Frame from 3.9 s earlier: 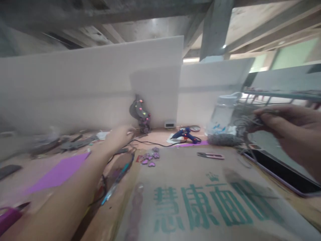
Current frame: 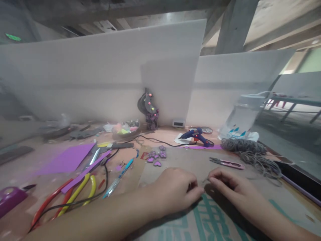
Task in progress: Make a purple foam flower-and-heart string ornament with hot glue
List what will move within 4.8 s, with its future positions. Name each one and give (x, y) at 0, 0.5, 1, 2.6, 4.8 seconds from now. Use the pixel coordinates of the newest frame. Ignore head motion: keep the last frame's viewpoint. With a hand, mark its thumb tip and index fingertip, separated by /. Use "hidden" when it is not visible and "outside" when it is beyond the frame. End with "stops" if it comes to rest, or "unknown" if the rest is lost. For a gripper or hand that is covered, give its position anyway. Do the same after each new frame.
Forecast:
left hand: (202, 191)/(194, 194) (148, 142)/(152, 145) (150, 161)/(152, 158) (157, 159)/(151, 160) (193, 177)/(192, 180)
right hand: (207, 178)/(208, 185) (207, 181)/(208, 187) (205, 183)/(206, 190) (207, 188)/(204, 191) unknown

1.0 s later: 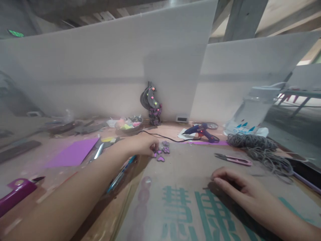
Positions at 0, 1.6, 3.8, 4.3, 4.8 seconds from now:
left hand: (154, 156)/(156, 153) (160, 154)/(155, 155) (198, 173)/(196, 175) (199, 173)/(197, 176) (197, 167)/(198, 171)

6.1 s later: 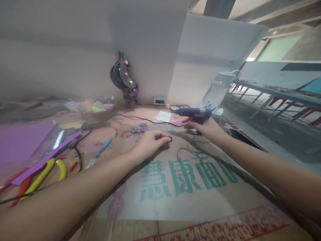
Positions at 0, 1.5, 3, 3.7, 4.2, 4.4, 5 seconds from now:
blue hot glue gun: (196, 115) (201, 135) (201, 136) (201, 137) (206, 133) (214, 124) (207, 127)
purple foam heart: (170, 139) (168, 150) stops
left hand: (171, 138)/(170, 143) (177, 137)/(175, 131) (177, 137)/(175, 137) (180, 139)/(178, 142) (167, 131)/(166, 137) (162, 128)/(162, 135) outside
right hand: (186, 121)/(185, 120) (200, 142)/(192, 145) (199, 143)/(191, 147) (198, 146)/(191, 150) (203, 138)/(195, 142) (204, 129)/(199, 133) (197, 132)/(195, 137)

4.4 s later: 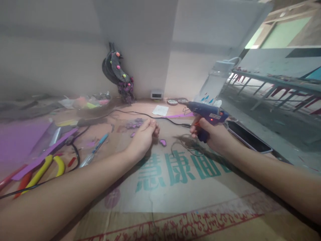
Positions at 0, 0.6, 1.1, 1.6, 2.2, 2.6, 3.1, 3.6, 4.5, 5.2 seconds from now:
blue hot glue gun: (208, 114) (200, 119) (197, 122) (194, 129) stops
purple foam heart: (163, 143) (163, 143) (164, 144) (163, 132) (162, 129) stops
left hand: (157, 121)/(157, 129) outside/(251, 225) (167, 145)/(164, 143) (165, 134)/(165, 133) (165, 129)/(163, 132) (164, 129)/(162, 132) (164, 130)/(163, 131) (163, 129)/(163, 125) (161, 128)/(162, 125) (161, 128)/(159, 129)
right hand: (198, 120)/(194, 125) (191, 124)/(191, 129) (188, 127)/(188, 130) (185, 135)/(184, 135) (185, 137)/(184, 136) (185, 136)/(187, 135) stops

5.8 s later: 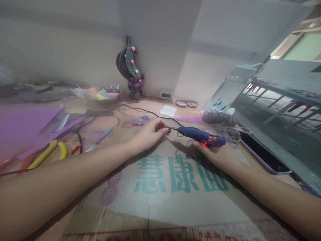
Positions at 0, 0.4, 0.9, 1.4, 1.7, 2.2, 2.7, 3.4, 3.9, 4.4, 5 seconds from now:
blue hot glue gun: (202, 136) (202, 136) (201, 136) (201, 136) (201, 136) (200, 135) (208, 107) (182, 104) (184, 106) stops
purple foam heart: (169, 130) (169, 130) (169, 130) (169, 130) (169, 130) (169, 129) (169, 130) (169, 131) (170, 133) (171, 137) (175, 143)
left hand: (168, 129)/(166, 130) (168, 129)/(166, 131) (169, 130)/(167, 131) (169, 129)/(167, 130) (169, 129)/(167, 130) (168, 128)/(166, 129) (170, 131)/(168, 132) (170, 132)/(168, 132) (170, 133)/(168, 135) (172, 137)/(170, 139) (174, 143)/(174, 145)
right hand: (193, 141)/(196, 141) (193, 141)/(195, 140) (193, 141)/(196, 142) (194, 141)/(196, 142) (194, 140)/(197, 142) (193, 140)/(196, 140) (197, 112)/(195, 116) (181, 111)/(185, 106) (179, 153)/(173, 154) (188, 146)/(183, 146) (184, 143)/(183, 146)

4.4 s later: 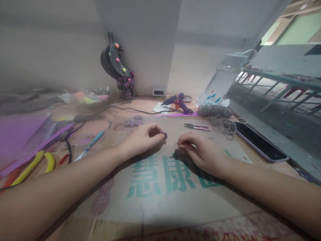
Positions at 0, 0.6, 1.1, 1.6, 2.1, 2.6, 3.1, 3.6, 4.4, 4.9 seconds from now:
purple foam heart: (165, 135) (169, 142) (170, 144) (169, 144) (170, 144) (170, 144) (169, 142) stops
left hand: (165, 136)/(163, 137) (168, 142)/(168, 143) (169, 143)/(169, 146) (168, 144)/(169, 145) (169, 144)/(169, 145) (168, 143)/(169, 145) stops
right hand: (182, 144)/(177, 144) (177, 141)/(176, 144) (176, 142)/(175, 144) (177, 146)/(175, 148) (177, 145)/(173, 146) (178, 144)/(178, 140) (176, 141)/(172, 133) (178, 143)/(168, 141) (177, 143)/(169, 140) (176, 142)/(169, 135)

